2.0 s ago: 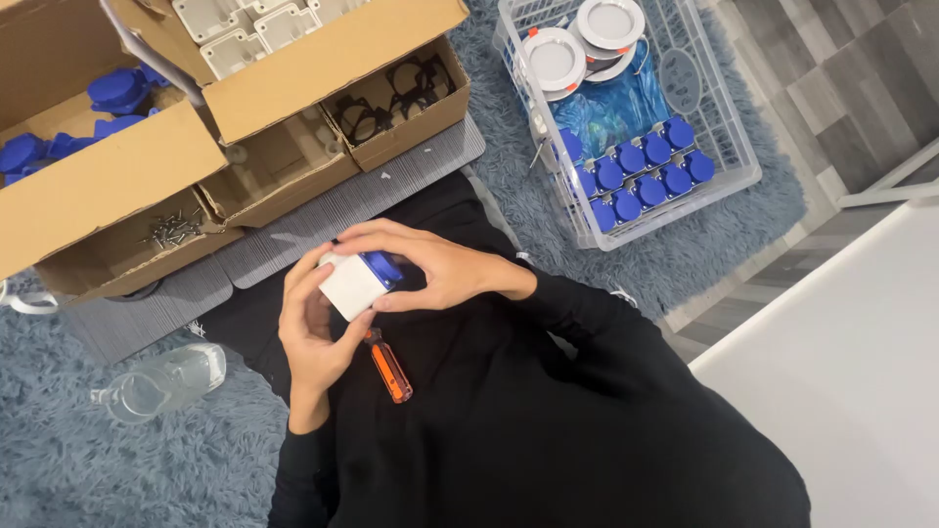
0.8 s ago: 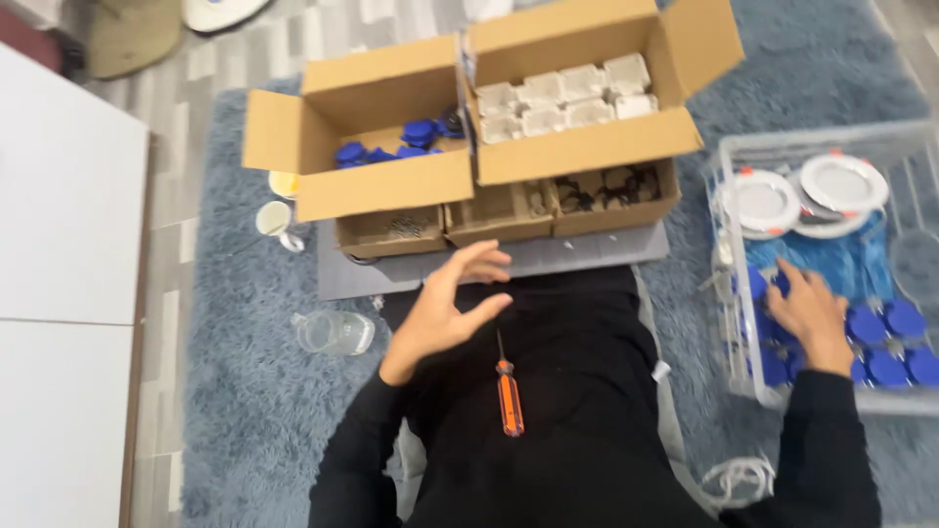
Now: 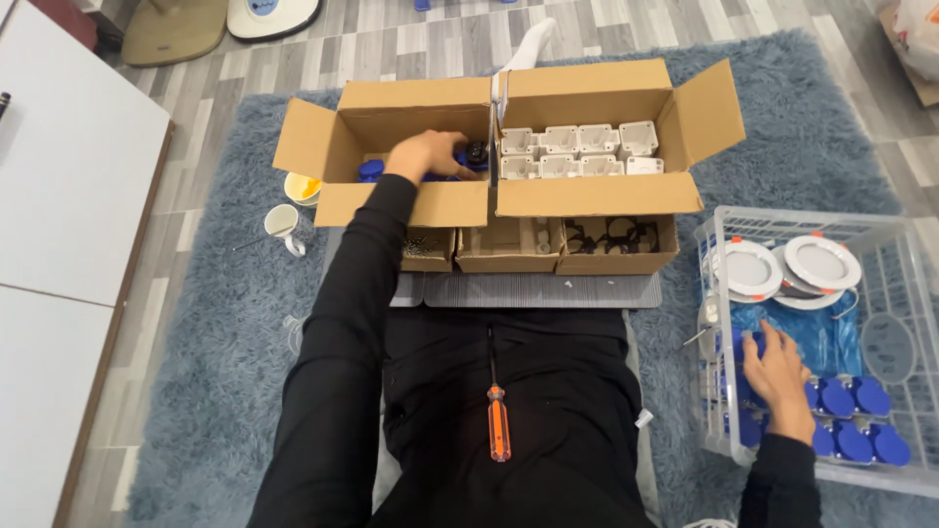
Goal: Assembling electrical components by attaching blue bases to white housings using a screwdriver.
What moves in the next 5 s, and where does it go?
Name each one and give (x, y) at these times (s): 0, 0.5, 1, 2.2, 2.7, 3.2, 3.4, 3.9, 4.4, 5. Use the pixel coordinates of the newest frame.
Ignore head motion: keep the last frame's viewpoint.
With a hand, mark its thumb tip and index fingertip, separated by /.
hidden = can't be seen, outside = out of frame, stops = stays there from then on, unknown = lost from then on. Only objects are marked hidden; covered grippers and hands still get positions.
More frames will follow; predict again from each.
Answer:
blue socket base: (456, 158) (443, 148) (420, 187) (489, 305) (490, 295) (479, 286) stops
black rubber gasket: hidden hidden hidden (613, 246) (641, 246) (523, 304) (512, 312) (506, 306) (510, 316) (507, 314)
left hand: (473, 182)/(464, 143) (444, 167)/(446, 132) (436, 174)/(427, 163) (497, 322)/(504, 306) (496, 315)/(501, 301) (515, 335)/(510, 299) (499, 321)/(499, 302) (490, 315)/(483, 298) (494, 319)/(497, 324) (491, 317)/(492, 319)
right hand: (748, 338)/(764, 320) (746, 268)/(752, 248) (593, 239)/(597, 249) (620, 238)/(604, 234) (644, 238)/(626, 226) (551, 307)/(540, 296) (536, 315)/(527, 302) (530, 321)/(523, 294) (530, 322)/(523, 299) (525, 318)/(522, 315)

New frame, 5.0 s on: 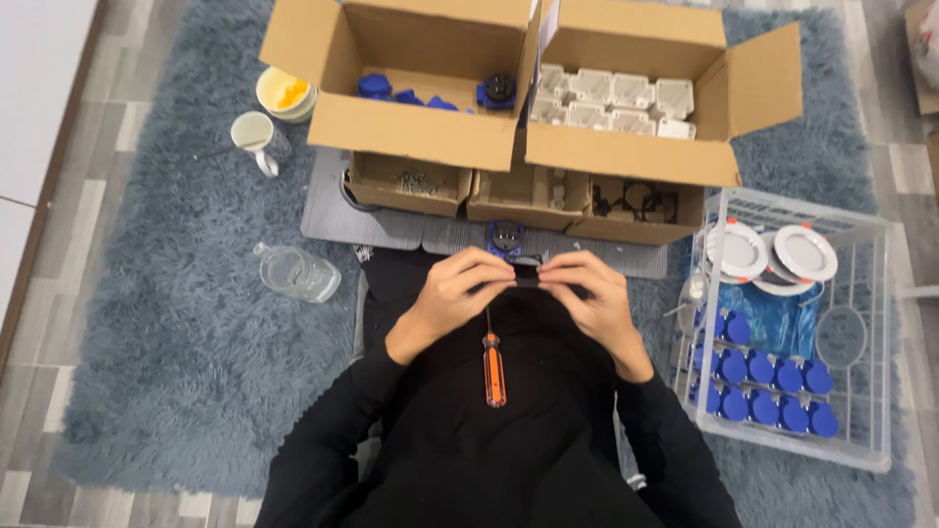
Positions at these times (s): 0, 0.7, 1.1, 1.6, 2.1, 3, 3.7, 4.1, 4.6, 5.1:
blue socket base: (505, 239) (506, 243) (507, 245) (508, 248) (509, 250) (509, 246) (508, 257) (504, 259) (487, 259) (484, 261)
black rubber gasket: (525, 274) (506, 238) (507, 241) (508, 244) (510, 249) (509, 249) (508, 262) (504, 265) (490, 260) (487, 262)
left hand: (510, 275)/(511, 278) (492, 239)/(494, 240) (495, 244)/(497, 247) (495, 248)/(498, 250) (495, 253)/(496, 256) (512, 271)/(491, 233) (511, 281)/(492, 234) (510, 286)/(491, 244) (492, 294)/(459, 244) (486, 294)/(465, 247)
right hand: (542, 280)/(540, 277) (523, 242)/(520, 240) (521, 245)/(516, 243) (521, 249)/(520, 248) (524, 256)/(521, 255) (519, 259)/(517, 256) (532, 249)/(529, 240) (528, 248)/(530, 240) (666, 79)/(676, 74) (674, 97)/(683, 95)

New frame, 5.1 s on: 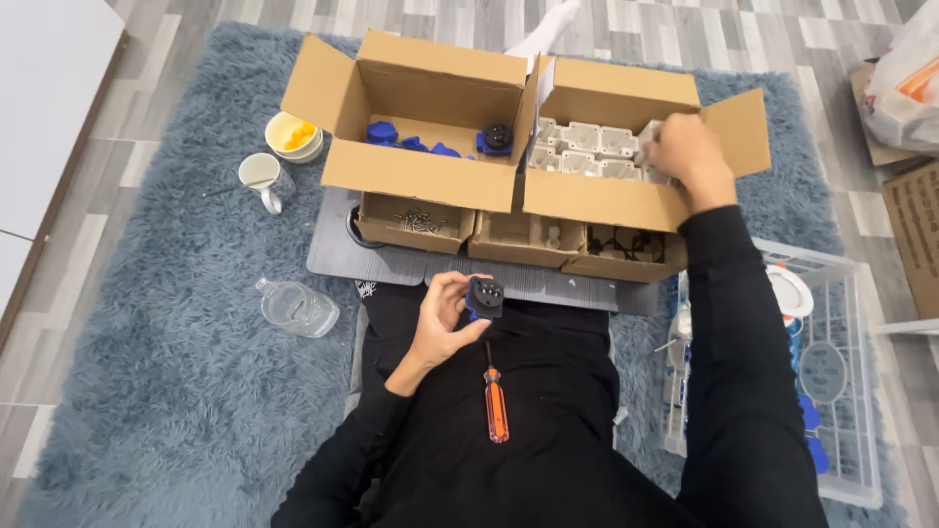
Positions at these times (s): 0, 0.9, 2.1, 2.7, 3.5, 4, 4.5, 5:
blue socket base: (484, 298) (458, 284) (505, 326) (501, 323) (476, 324) (468, 323) (465, 323) (470, 328)
black rubber gasket: (486, 298) (462, 283) hidden hidden hidden hidden hidden hidden
white socket housing: (650, 141) (586, 274) (517, 332) (517, 323) (483, 304) (484, 308) (486, 311) (493, 318)
left hand: (484, 329)/(465, 284) (473, 305)/(468, 254) (513, 347)/(512, 305) (506, 345)/(504, 301) (498, 331)/(492, 281) (489, 326)/(480, 282) (488, 324)/(483, 286) (496, 333)/(498, 299)
right hand: (655, 151)/(663, 149) (573, 297)/(591, 262) (507, 353)/(507, 303) (506, 342)/(510, 296) (493, 336)/(489, 304) (482, 348)/(483, 299) (504, 238)/(511, 233) (495, 230)/(495, 238)

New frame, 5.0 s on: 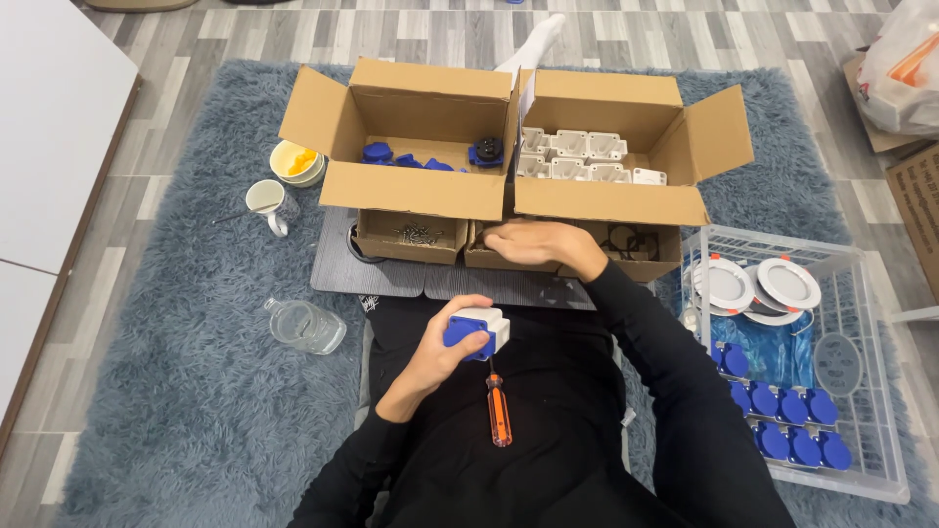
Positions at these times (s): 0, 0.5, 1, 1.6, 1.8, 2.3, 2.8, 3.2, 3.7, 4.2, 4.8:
blue socket base: (467, 336) (473, 339) (477, 340) (454, 321) (453, 321) (452, 323) (461, 332) (485, 344) (499, 361) (499, 371) (500, 383)
white socket housing: (489, 324) (496, 332) (499, 333) (476, 314) (474, 314) (474, 313) (474, 311) (483, 316) (497, 335) (502, 354) (505, 354)
left hand: (491, 339)/(493, 305) (495, 337)/(498, 312) (496, 335)/(500, 314) (469, 309)/(475, 294) (466, 308)/(472, 294) (468, 310)/(470, 294) (483, 327)/(475, 296) (518, 344)/(488, 302) (522, 366)/(514, 324) (516, 373)/(527, 369) (523, 381)/(527, 354)
right hand: (485, 239)/(489, 247) (485, 232)/(491, 245) (490, 232)/(501, 251) (504, 324)/(502, 304) (495, 327)/(489, 314) (496, 324)/(489, 312) (498, 329)/(500, 319) (507, 307)/(503, 307) (518, 294)/(503, 346) (486, 315)/(491, 352) (496, 322)/(513, 352)

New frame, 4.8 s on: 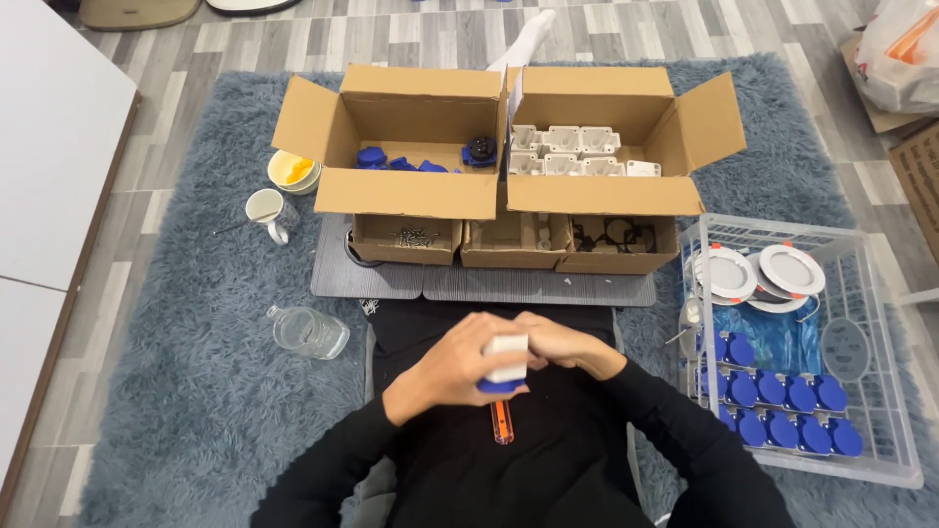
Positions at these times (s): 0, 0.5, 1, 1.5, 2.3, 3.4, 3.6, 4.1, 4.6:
blue socket base: (500, 384) (452, 292) (480, 290) (483, 281) stops
white socket housing: (506, 355) (474, 286) (492, 293) (481, 298) stops
orange-handled screwdriver: (502, 417) (500, 403) (501, 407) (533, 330) (461, 229) (535, 206) (539, 203) (544, 208) (553, 205)
left hand: (524, 382)/(527, 355) (479, 295)/(465, 265) (501, 309)/(485, 266) (501, 301)/(480, 263) (508, 312)/(477, 266) (419, 229)/(422, 222) (417, 231)/(416, 221) (416, 233)/(415, 221) (419, 234)/(422, 229)
right hand: (498, 324)/(515, 353) (508, 378)/(488, 376) (505, 400)/(493, 391) (530, 344)/(513, 318) (456, 239)/(464, 209) (538, 199)/(568, 171) (540, 195)/(574, 168) (541, 200)/(575, 171) (551, 200)/(588, 168)

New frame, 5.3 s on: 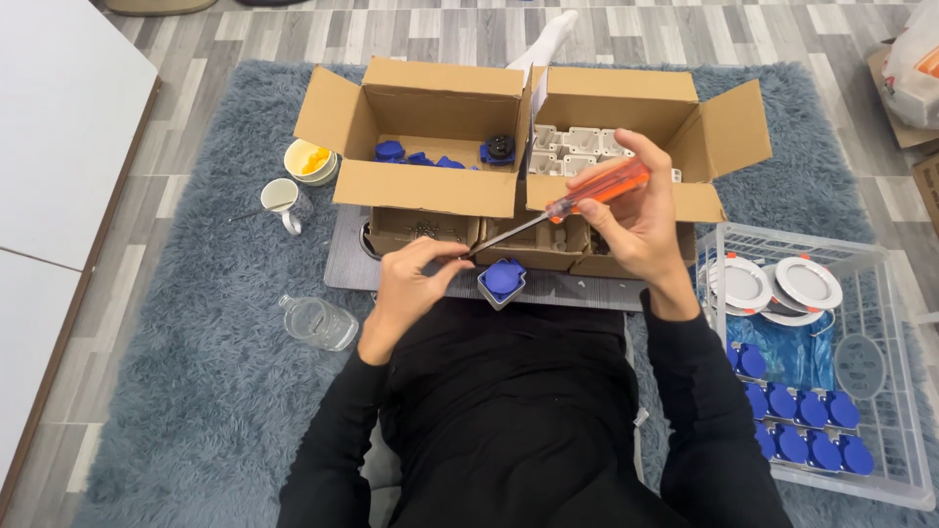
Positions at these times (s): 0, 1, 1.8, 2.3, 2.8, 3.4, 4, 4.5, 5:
orange-handled screwdriver: (590, 195) (614, 204) (564, 195) (548, 178) (549, 167) (566, 189) (560, 207) (542, 216) (552, 217)
small metal screw: (467, 255) (525, 265) hidden hidden hidden hidden hidden hidden hidden
left hand: (467, 261)/(466, 252) (512, 297)/(504, 263) (516, 278)/(506, 250) (516, 279)/(504, 253) (516, 293)/(508, 261) (515, 287)/(506, 258) (518, 287)/(506, 262) (509, 293)/(499, 264) (514, 290)/(505, 258)
right hand: (580, 201)/(621, 132) (602, 210)/(640, 154) (550, 218)/(560, 162) (546, 200)/(542, 151) (568, 201)/(542, 134) (541, 215)/(552, 153) (552, 223)/(547, 172) (551, 234)/(518, 170) (516, 221)/(530, 174)

